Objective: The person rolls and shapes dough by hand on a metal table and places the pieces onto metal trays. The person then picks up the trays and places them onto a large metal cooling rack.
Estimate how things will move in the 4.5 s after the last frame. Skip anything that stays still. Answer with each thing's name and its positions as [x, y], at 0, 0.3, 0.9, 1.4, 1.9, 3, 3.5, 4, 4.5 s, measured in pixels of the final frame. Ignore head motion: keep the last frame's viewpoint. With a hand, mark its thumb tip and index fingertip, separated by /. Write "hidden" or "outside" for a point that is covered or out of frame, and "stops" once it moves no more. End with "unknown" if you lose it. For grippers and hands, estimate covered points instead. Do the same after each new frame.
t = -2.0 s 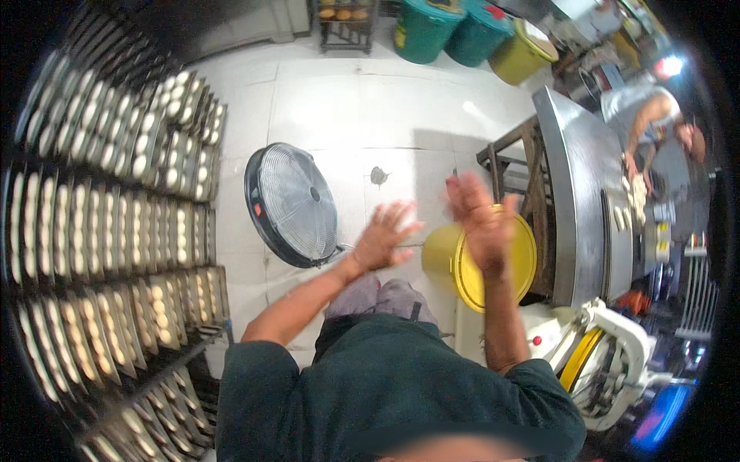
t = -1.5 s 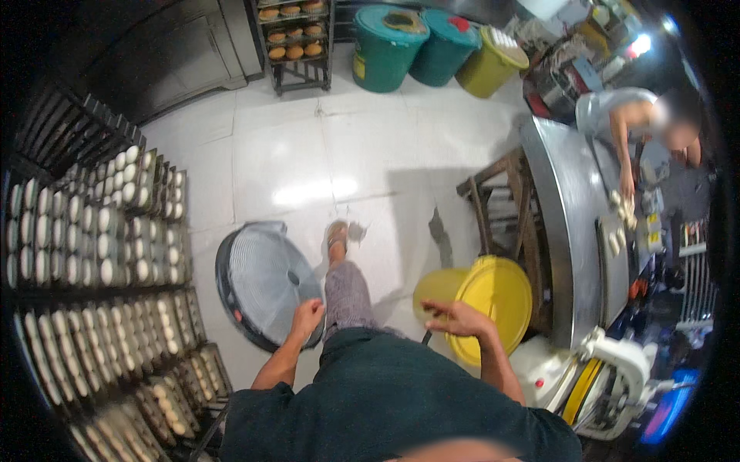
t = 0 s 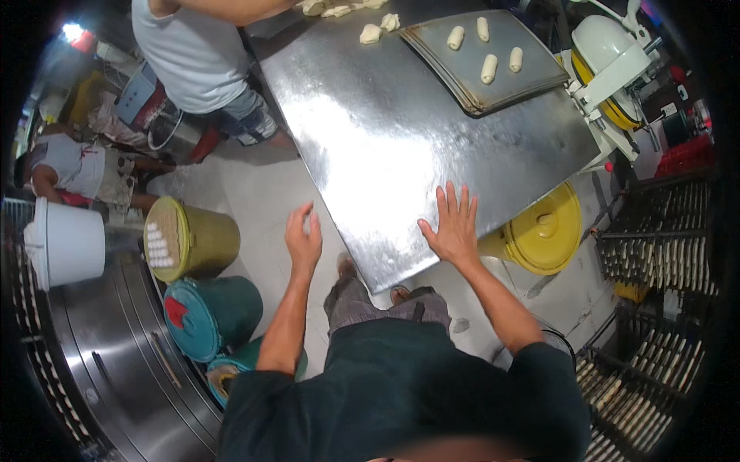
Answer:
dough piece: [370, 33] [372, 32] [367, 102] [348, 104] [331, 108] hidden [313, 105] [343, 97] [341, 94]
dough piece: [391, 22] [391, 22] [385, 113] [371, 182] [380, 162] hidden [387, 186] [387, 182] [386, 178]
left hand: [317, 217]/[312, 206] [391, 51]/[370, 38] [373, 123]/[390, 105] [320, 135]/[335, 119] [339, 117]/[354, 105] [351, 134]/[367, 110] [370, 108]/[376, 100] [355, 116]/[353, 110] [355, 109]/[352, 103]
right hand: [423, 223]/[443, 190] [413, 227]/[439, 204] [419, 197]/[444, 174] [369, 200]/[386, 178] [385, 176]/[411, 159] [386, 152]/[407, 140] [405, 146]/[420, 142] [396, 154]/[405, 168] [395, 150]/[409, 163]

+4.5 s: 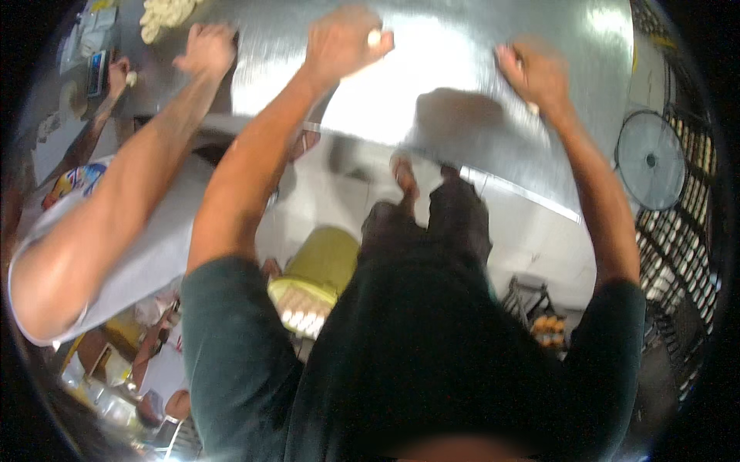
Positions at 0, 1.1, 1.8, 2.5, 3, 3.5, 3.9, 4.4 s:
dough piece: [375, 38] [390, 58] [399, 81] [407, 105] [404, 85] [401, 65] [381, 64] [381, 64]
dough piece: [533, 107] [523, 94] [526, 147] [515, 121] [516, 118] [518, 115] [533, 114] [533, 114]
left hand: [389, 41]/[375, 38] [407, 56]/[384, 43] [400, 135]/[378, 88] [418, 80]/[385, 45] [422, 124]/[390, 74] [395, 84]/[394, 48] outside outside
right hand: [496, 58]/[516, 62] [504, 83]/[520, 72] [496, 165]/[519, 117] [501, 110]/[510, 79] [495, 160]/[512, 113] [519, 135]/[505, 90] outside outside

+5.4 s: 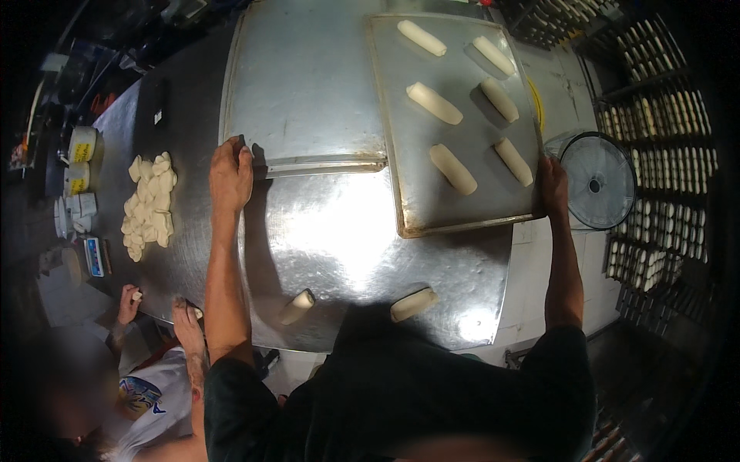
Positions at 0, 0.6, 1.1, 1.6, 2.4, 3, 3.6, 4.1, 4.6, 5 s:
metal baking tray with browned edges: [460, 121] [473, 116] [461, 109] [464, 122] [471, 110] stops
metal baking tray: [303, 83] [312, 89] [315, 82] [297, 104] stops
stack of metal trays: [303, 98] [311, 104] [313, 97] [298, 168] stops
dough piece: [297, 306] [297, 306] [297, 306] [297, 306] [267, 211] [257, 126] stops
dough piece: [413, 304] [413, 304] [413, 304] [413, 304] [366, 194] [333, 102] stops
dough piece: hidden hidden hidden hidden hidden hidden [241, 235] [300, 244] [399, 262] [389, 266]
dough piece: hidden hidden hidden hidden hidden hidden hidden [207, 211] [212, 212] [374, 311]
stretched dough piece with a tail: hidden hidden hidden hidden hidden hidden [161, 191] [152, 210] [160, 221] [256, 290]
left hand: [243, 148]/[235, 138] [251, 152]/[240, 139] [252, 157]/[242, 144] [281, 257]/[266, 234] [269, 216]/[271, 198] [184, 156]/[160, 147] [228, 225]/[210, 197] [203, 219]/[202, 210] [228, 223]/[212, 216] [369, 317]/[350, 299]
right hand: [544, 157]/[540, 171] [551, 156]/[548, 162] [508, 64]/[519, 54] [510, 50]/[517, 44] [365, 209]/[373, 187] [353, 153]/[354, 124] [285, 251]/[272, 218] [311, 250]/[291, 222] [391, 263]/[398, 235] [380, 263]/[383, 238]

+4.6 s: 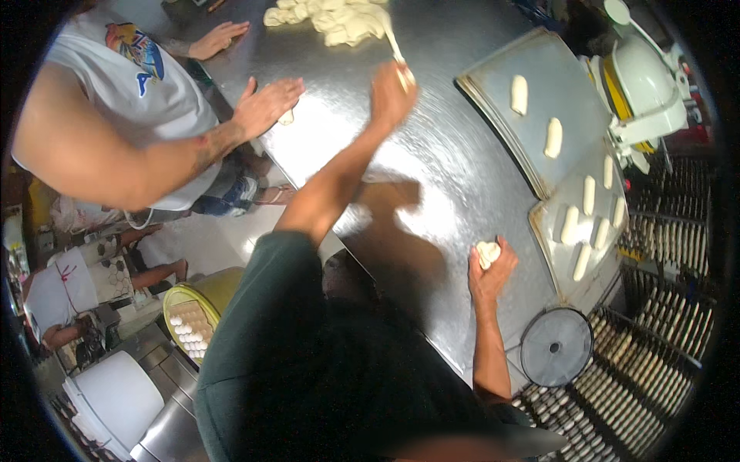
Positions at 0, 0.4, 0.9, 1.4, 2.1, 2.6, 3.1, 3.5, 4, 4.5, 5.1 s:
dough piece: [487, 253] [487, 248] [491, 239] [491, 239] [491, 239] [459, 289] [467, 279] [473, 270] [473, 289] [472, 307] [479, 304]
dough piece: [405, 79] [427, 268] [410, 277] [296, 317] [383, 258] [399, 237] [415, 215] [428, 199] hidden hidden [387, 222]
stretched dough piece with a tail: [388, 32] [407, 162] [407, 162] [407, 194] [437, 71] stops
left hand: [403, 98]/[400, 80] [416, 269]/[423, 243] [415, 293]/[406, 272] [309, 326]/[308, 313] [388, 261]/[392, 240] [390, 259]/[404, 236] [419, 251]/[419, 204] [405, 207]/[421, 182] [454, 227]/[468, 200] [442, 242]/[455, 204] [442, 218]/[443, 206]
right hand: [471, 249]/[496, 236] [474, 241]/[495, 229] [422, 210]/[446, 179] [416, 197]/[419, 180] [421, 239]/[430, 214] [448, 289]/[467, 270] [429, 295]/[465, 267] [471, 282]/[483, 259] [465, 247]/[486, 235] [466, 255]/[492, 235] [483, 244]/[494, 238]

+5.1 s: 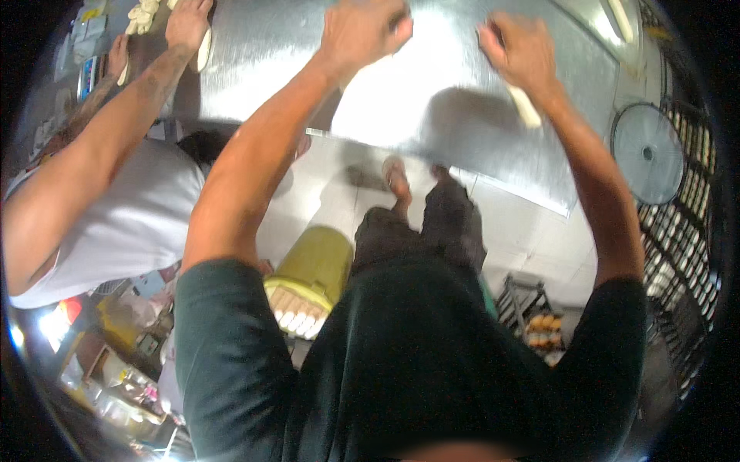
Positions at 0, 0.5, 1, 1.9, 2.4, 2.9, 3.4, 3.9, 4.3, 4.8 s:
dough piece: [525, 107] [516, 103] [512, 103] [494, 86] [490, 86] [469, 98] [530, 89] [481, 60] hidden hidden
dough piece: [349, 81] [373, 40] [371, 45] [356, 70] [358, 70] [355, 79] [352, 89] [344, 97] [331, 49] outside
left hand: [403, 35]/[392, 24] [391, 42]/[373, 34] [382, 46]/[365, 36] [369, 76]/[350, 64] [375, 64]/[358, 56] [365, 83]/[336, 40] [377, 71]/[330, 24] [323, 110]/[339, 64] [306, 53]/[322, 22] outside
right hand: [473, 34]/[482, 23] [469, 50]/[488, 51] [463, 47]/[486, 50] [470, 84]/[492, 75] [465, 80]/[487, 75] [444, 96]/[462, 46] [446, 99]/[468, 42] [486, 68]/[482, 49] unknown

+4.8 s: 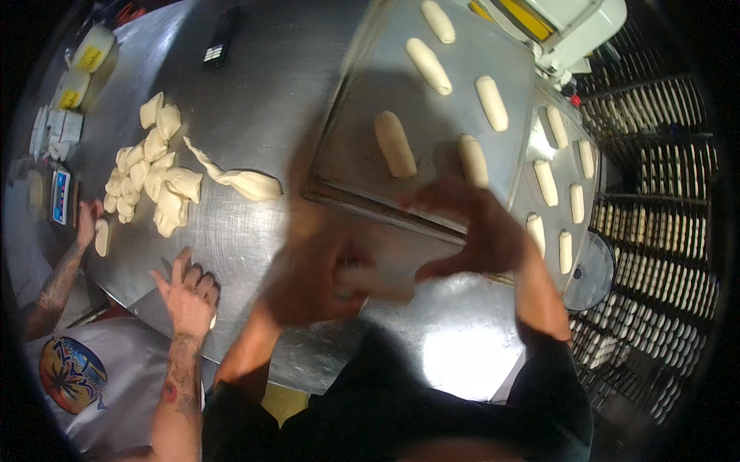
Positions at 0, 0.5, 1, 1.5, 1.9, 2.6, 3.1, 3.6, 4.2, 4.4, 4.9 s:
metal baking tray with browned edges: [557, 185] [557, 185] [557, 185] [557, 185] [557, 185] [557, 185] [557, 185] [557, 185] [526, 202] [524, 199] [521, 238]
metal baking tray: [428, 115] [428, 115] [428, 115] [428, 115] [428, 115] [464, 134] [511, 303] [578, 339] [645, 266] [650, 242] [651, 206]
dough piece: [394, 143] [394, 143] [394, 143] [394, 143] [394, 143] [391, 156] [448, 375] [554, 349] [643, 244] [652, 221] [653, 193]
dough piece: [473, 161] [473, 161] [473, 161] [473, 161] [473, 161] [473, 194] [490, 371] [552, 368] [631, 285] [641, 260] [649, 223]
dough piece: [437, 21] [437, 21] [437, 21] hidden hidden [474, 43] [565, 249] [635, 310] [678, 255] [682, 233] [677, 191]
dough piece: [376, 283] [537, 48] [520, 78] [520, 78] [520, 78] [565, 96] [612, 313] [632, 345] [672, 287] [677, 265] [678, 223]
left hand: [354, 295]/[365, 236] [413, 82]/[454, 63] [394, 71]/[427, 69] [374, 146]/[400, 108] [371, 142]/[373, 96] [364, 116]/[343, 103] [354, 303]/[370, 299] [519, 316]/[511, 314] [565, 227]/[561, 217] [555, 220]/[554, 207] [528, 274]/[526, 262]
right hand: [418, 246]/[407, 202] [527, 52]/[532, 51] [492, 105]/[499, 101] [464, 179]/[486, 157] [484, 182]/[507, 163] [522, 180]/[509, 172] [524, 341]/[516, 325] [586, 371]/[587, 354] [647, 315]/[647, 299] [654, 291]/[655, 275] [664, 248]/[658, 235]

